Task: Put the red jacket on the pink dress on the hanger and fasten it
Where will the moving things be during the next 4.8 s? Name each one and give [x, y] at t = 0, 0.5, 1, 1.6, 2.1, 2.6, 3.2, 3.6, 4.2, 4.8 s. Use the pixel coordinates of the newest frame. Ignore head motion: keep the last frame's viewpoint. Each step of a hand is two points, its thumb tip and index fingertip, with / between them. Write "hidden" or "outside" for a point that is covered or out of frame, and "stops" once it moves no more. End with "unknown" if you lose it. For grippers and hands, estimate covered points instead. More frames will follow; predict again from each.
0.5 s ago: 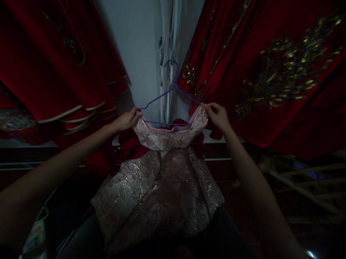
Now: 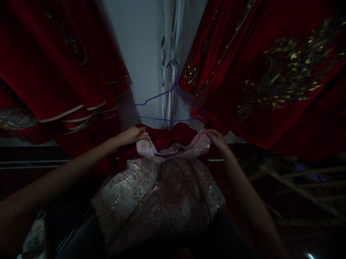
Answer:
pink brocade dress: [163, 189] [168, 189] [167, 190] [167, 190] [166, 189] [166, 186] [163, 179] stops
left hand: [150, 138]/[145, 137] [180, 136]/[179, 133] [170, 141]/[168, 140] [173, 139]/[170, 138] [184, 140]/[180, 138] [166, 122]/[167, 122] [129, 116]/[131, 117] [132, 109]/[134, 110] [126, 115]/[128, 116] [144, 103]/[145, 105]
right hand: [205, 130]/[205, 132] [211, 129]/[209, 130] [216, 127]/[214, 128] [220, 126]/[219, 127] [209, 110]/[208, 112] [202, 106]/[201, 108] stops

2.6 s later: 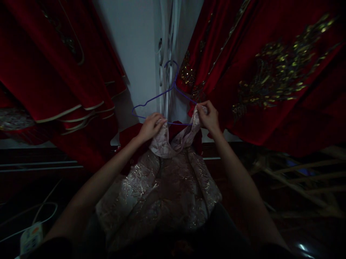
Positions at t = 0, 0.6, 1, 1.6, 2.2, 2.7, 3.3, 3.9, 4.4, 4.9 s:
red jacket: [132, 138] [132, 138] [132, 138] [132, 138] [132, 138] [135, 140] [134, 133] [154, 122] [157, 116] [161, 121]
pink brocade dress: [165, 183] [162, 177] [162, 177] [162, 176] [164, 178] [164, 179] [165, 178] [160, 192] stops
purple hanger: [170, 100] [172, 99] [172, 99] [172, 98] [173, 98] [172, 99] [172, 98] [172, 85] stops
left hand: [165, 121]/[165, 121] [128, 116]/[129, 117] [130, 109]/[132, 110] [125, 115]/[127, 116] [143, 103]/[143, 104] [138, 147]/[137, 137] [136, 97]/[135, 98] [159, 101]/[154, 107] [155, 106]/[153, 110] [157, 107]/[156, 108]
right hand: [199, 105]/[198, 107] [200, 105]/[200, 106] [201, 105]/[200, 106] [201, 105]/[200, 106] [200, 105]/[200, 106] [200, 106]/[199, 107] [198, 106]/[198, 108] [179, 105]/[185, 107] unknown

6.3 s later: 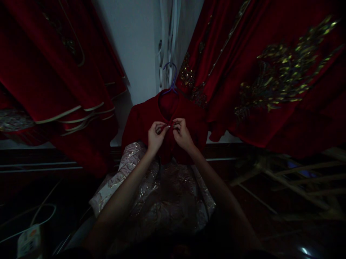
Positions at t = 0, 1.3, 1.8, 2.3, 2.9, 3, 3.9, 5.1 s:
left hand: [169, 127]/[166, 125] [170, 128]/[169, 126] [173, 127]/[173, 126] [169, 123]/[169, 123] [156, 136]/[155, 133] [154, 138]/[152, 134] [158, 136]/[157, 133] [163, 157]/[159, 152]
right hand: [174, 131]/[174, 122] [172, 126]/[171, 119] [175, 128]/[177, 116] [180, 144]/[183, 129] [187, 152]/[180, 148] [179, 151]/[174, 148] [162, 135]/[159, 131] [174, 149]/[175, 147]

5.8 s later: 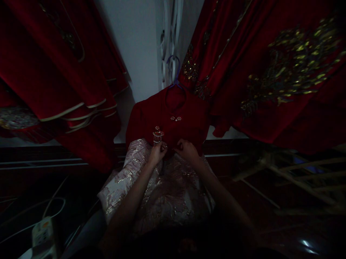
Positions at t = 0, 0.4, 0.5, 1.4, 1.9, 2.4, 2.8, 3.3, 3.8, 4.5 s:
left hand: [167, 149]/[168, 147] [165, 151]/[164, 148] [165, 151]/[165, 148] [166, 152]/[165, 149] [165, 151]/[162, 148] [168, 153]/[165, 149] [167, 152]/[165, 151] [167, 153]/[166, 152] [162, 132]/[162, 132] [181, 123]/[181, 117]
right hand: [176, 149]/[178, 146] [173, 149]/[175, 149] [172, 150]/[174, 149] [169, 150]/[170, 149] [170, 147]/[171, 146] [176, 142]/[176, 141] [170, 150]/[170, 147] [169, 155]/[169, 149] [183, 150]/[182, 147] [187, 164]/[188, 161]

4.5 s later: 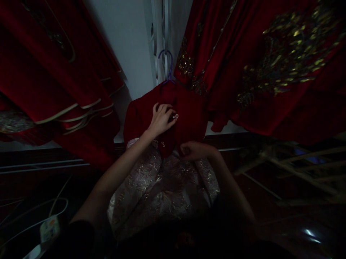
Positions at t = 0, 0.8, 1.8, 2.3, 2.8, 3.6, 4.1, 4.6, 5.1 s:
red jacket: [167, 119] [169, 120] [164, 102] [162, 104] [158, 112] [137, 133] stops
pink brocade dress: [162, 186] [162, 186] [162, 186] [162, 186] [158, 170] [162, 168] [163, 181] [166, 182] [164, 179]
purple hanger: [169, 76] [169, 76] [169, 76] [169, 76] [169, 76] [169, 76] [169, 76] [168, 93] [159, 95]
left hand: [177, 119]/[176, 113] [171, 119]/[173, 118] [148, 107]/[144, 110] [135, 110]/[131, 109] [131, 113]/[130, 114] [134, 103]/[134, 107] [154, 132]/[150, 134] [176, 133]/[175, 130] [167, 135]/[166, 133]
right hand: [184, 160]/[185, 157] [177, 160]/[174, 157] [192, 100]/[193, 99] [195, 106]/[199, 99] [198, 108]/[201, 104] [210, 99]/[211, 101] [202, 122]/[202, 123] [208, 119]/[207, 120] [217, 116]/[216, 118]

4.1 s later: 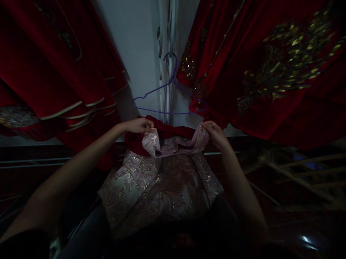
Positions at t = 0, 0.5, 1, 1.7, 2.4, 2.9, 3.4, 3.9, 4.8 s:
red jacket: [151, 134] [151, 134] [151, 134] [151, 134] [151, 134] [151, 134] [151, 134] [139, 140] [148, 119]
pink brocade dress: [164, 180] [165, 181] [164, 178] [168, 177] [165, 170] [165, 170] [165, 169] [165, 169] [164, 175]
left hand: [155, 132]/[152, 134] [177, 134]/[176, 131] [168, 136]/[167, 133] [186, 131]/[184, 132] [128, 108]/[129, 113] [129, 104]/[131, 106] [133, 95]/[137, 102] [145, 120]/[144, 117] [148, 85]/[147, 89]
right hand: [203, 124]/[203, 125] [209, 121]/[208, 122] [217, 119]/[217, 121] [199, 99]/[201, 99] [201, 98]/[202, 98] [200, 99]/[201, 99] [198, 100]/[200, 102] [198, 99]/[200, 101] [200, 93]/[203, 101]

